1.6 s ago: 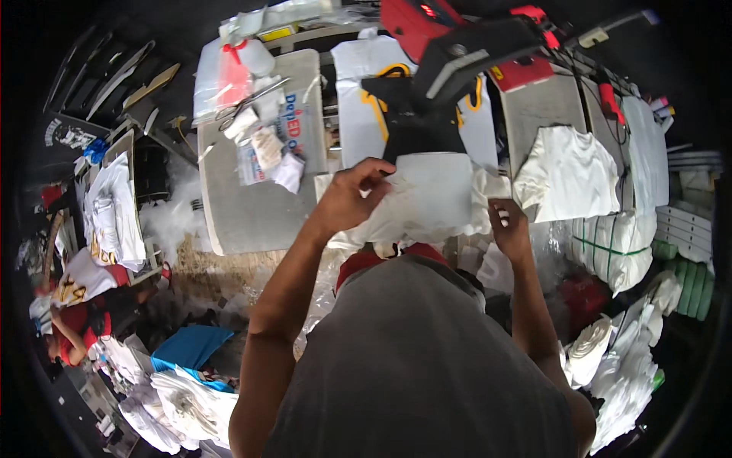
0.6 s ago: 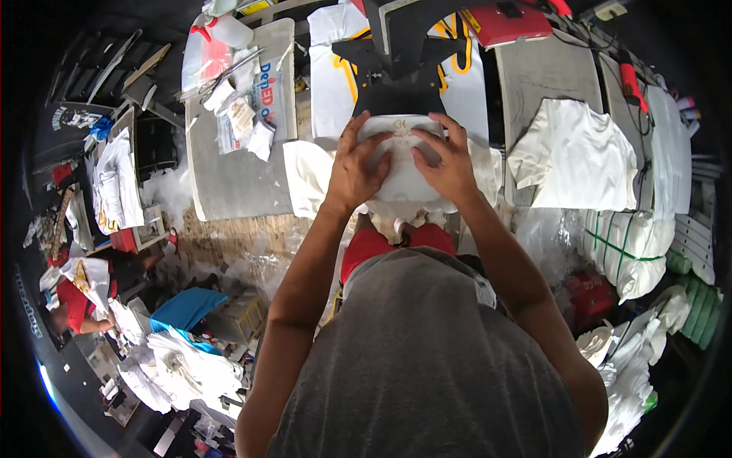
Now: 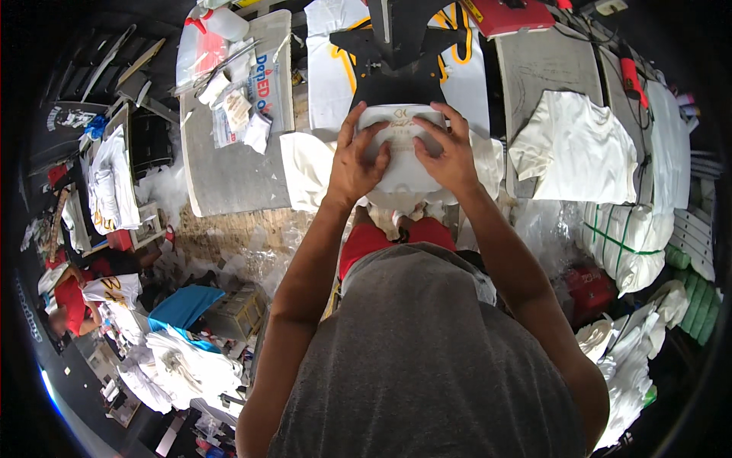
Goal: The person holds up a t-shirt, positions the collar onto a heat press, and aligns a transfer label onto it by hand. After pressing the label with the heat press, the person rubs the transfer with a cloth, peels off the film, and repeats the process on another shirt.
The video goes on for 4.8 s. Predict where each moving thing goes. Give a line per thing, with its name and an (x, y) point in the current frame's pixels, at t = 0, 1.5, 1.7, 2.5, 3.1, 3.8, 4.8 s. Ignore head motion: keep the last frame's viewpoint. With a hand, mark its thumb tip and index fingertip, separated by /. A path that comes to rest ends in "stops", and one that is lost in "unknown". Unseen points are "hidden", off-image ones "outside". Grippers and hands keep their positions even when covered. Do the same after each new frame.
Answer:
red and black swing-arm heat press: (446, 11) (446, 11) (446, 11) (446, 11) (446, 11) (466, 2) (427, 93)

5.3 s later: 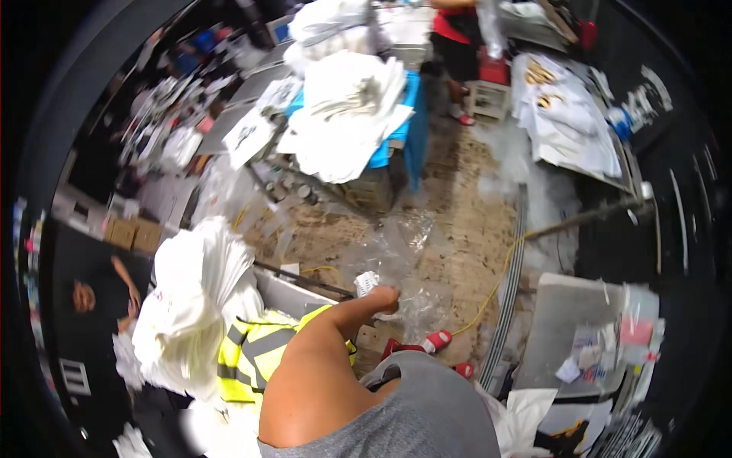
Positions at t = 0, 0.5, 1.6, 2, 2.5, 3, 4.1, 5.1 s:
left hand: (395, 305)/(394, 300) (381, 321)/(377, 320) (361, 291)/(356, 292) stops
right hand: outside (539, 430)/(563, 425) (538, 445)/(563, 439) outside outside unknown

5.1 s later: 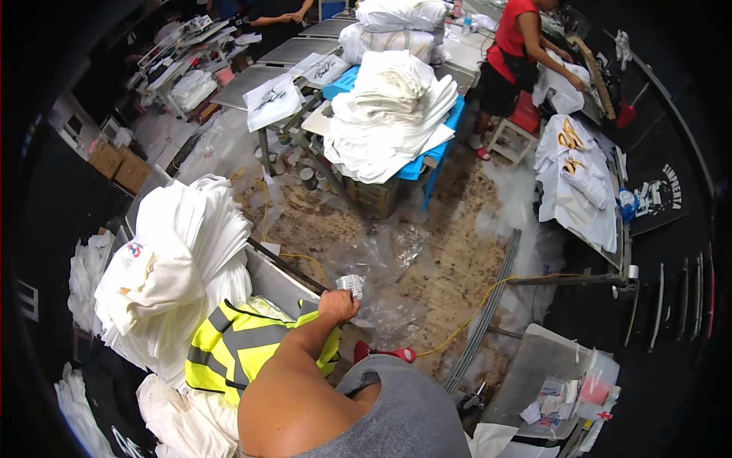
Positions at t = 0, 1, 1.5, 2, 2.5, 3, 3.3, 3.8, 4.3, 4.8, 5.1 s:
left hand: (356, 298)/(347, 297) (354, 299)/(346, 299) (361, 295)/(353, 296) (427, 350)/(428, 344) (407, 369)/(404, 365) (442, 379)/(440, 376) (511, 397)/(512, 394) (488, 415)/(487, 413) (460, 359)/(457, 355) (451, 360)/(449, 354) (442, 371)/(438, 368)

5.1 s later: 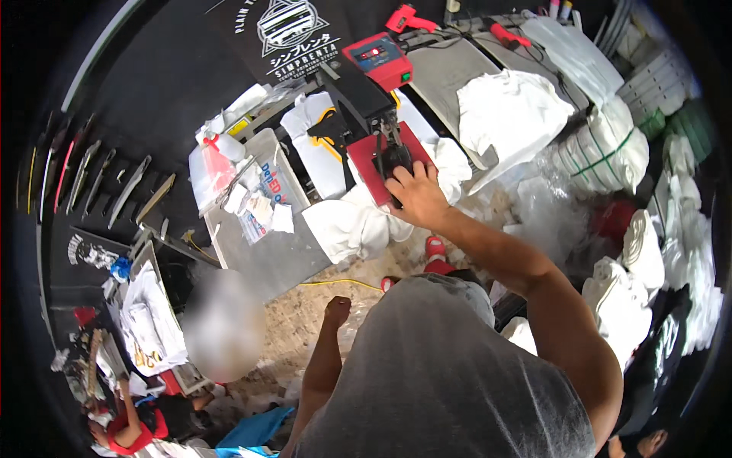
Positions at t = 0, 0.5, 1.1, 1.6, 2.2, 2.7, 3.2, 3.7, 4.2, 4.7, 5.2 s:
red and black swing-arm heat press: (377, 135) (376, 134) (363, 73) (373, 68) stops
clear transfer label film with gold logo: hidden hidden (376, 159) (376, 159) (376, 159) (376, 159) (376, 159) (376, 159) (377, 158) (383, 154) (409, 180)
small white rubbing cloth: (281, 219) (281, 219) (281, 219) (283, 235) (374, 162) (377, 151) (384, 173) (370, 271) (354, 322) (358, 337) (360, 336)
left hand: (346, 300)/(348, 302) (358, 330)/(358, 327) (379, 337)/(380, 336) (393, 344)/(392, 345) (367, 350)/(370, 352) (372, 344)/(375, 347) (367, 343)/(370, 342) (361, 287)/(360, 281) (355, 322)/(352, 319) (358, 336)/(350, 336) (362, 334)/(358, 336)
right hand: (391, 205)/(389, 186) (317, 59)/(322, 27) (345, 40)/(337, 26) (284, 227)/(279, 227) (377, 164)/(368, 158) (377, 150)/(371, 144) (386, 163)/(380, 158) (372, 258)/(368, 252) (376, 139)/(376, 138) (378, 138)/(377, 135) (410, 183)/(406, 179)

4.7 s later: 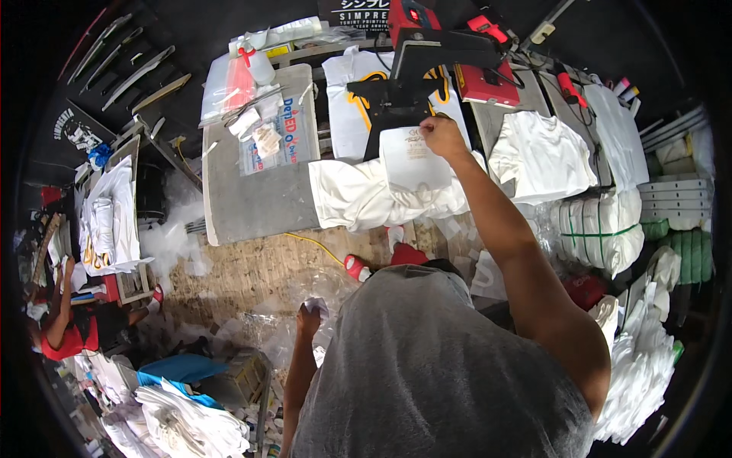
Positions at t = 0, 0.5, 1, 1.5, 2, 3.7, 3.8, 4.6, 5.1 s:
red and black swing-arm heat press: (455, 57) (455, 57) (456, 60) (420, 123) (430, 120) (418, 115) stops
clear transfer label film with gold logo: (417, 143) (438, 182) hidden hidden hidden hidden hidden hidden hidden
small white rubbing cloth: (315, 306) (317, 307) (315, 304) (315, 305) (322, 257) (289, 160) stops
left hand: (314, 304)/(305, 301) (318, 304)/(313, 304) (316, 301)/(304, 301) (315, 299)/(309, 298) (326, 252)/(324, 248) (319, 310)/(317, 310) (317, 304)/(314, 302) (318, 304)/(317, 304) (319, 291)/(319, 292)
right hand: (419, 126)/(419, 122) (436, 185)/(433, 179) outside (520, 125)/(543, 114) (423, 198)/(410, 171) (421, 198)/(407, 170) (415, 198)/(400, 170) stops

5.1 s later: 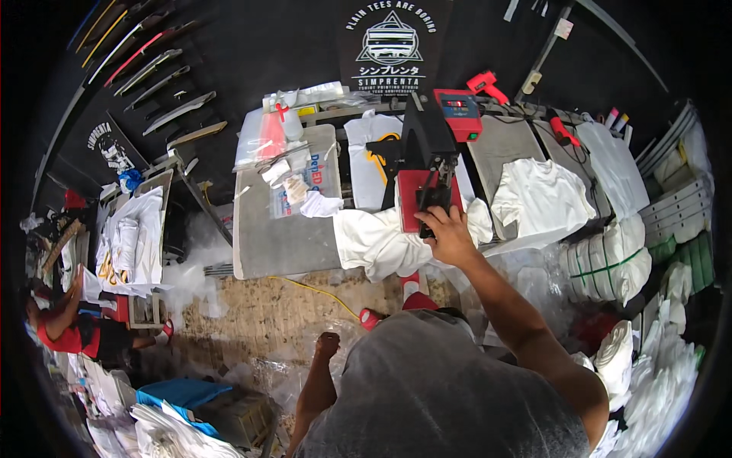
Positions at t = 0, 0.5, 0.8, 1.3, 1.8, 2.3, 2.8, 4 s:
cream white t-shirt: (389, 242) (389, 242) (389, 242) (389, 242) (389, 242) (389, 242) (389, 242) (420, 232)
red and black swing-arm heat press: (430, 172) (432, 171) (432, 170) (431, 171) (431, 172) (426, 172) (440, 170) (452, 126)
left hand: (338, 332)/(337, 334) (335, 334)/(337, 338) (336, 332)/(337, 336) (335, 334)/(335, 337) (336, 334)/(335, 336) (342, 326)/(342, 329) (349, 268)/(349, 268) (401, 232)/(401, 223)
right hand: (431, 240)/(419, 214) (431, 240)/(420, 215) (431, 239)/(420, 215) (431, 240)/(420, 216) (429, 241)/(420, 215) (446, 262)/(451, 231) (428, 86)/(445, 70) (459, 230)/(452, 214)

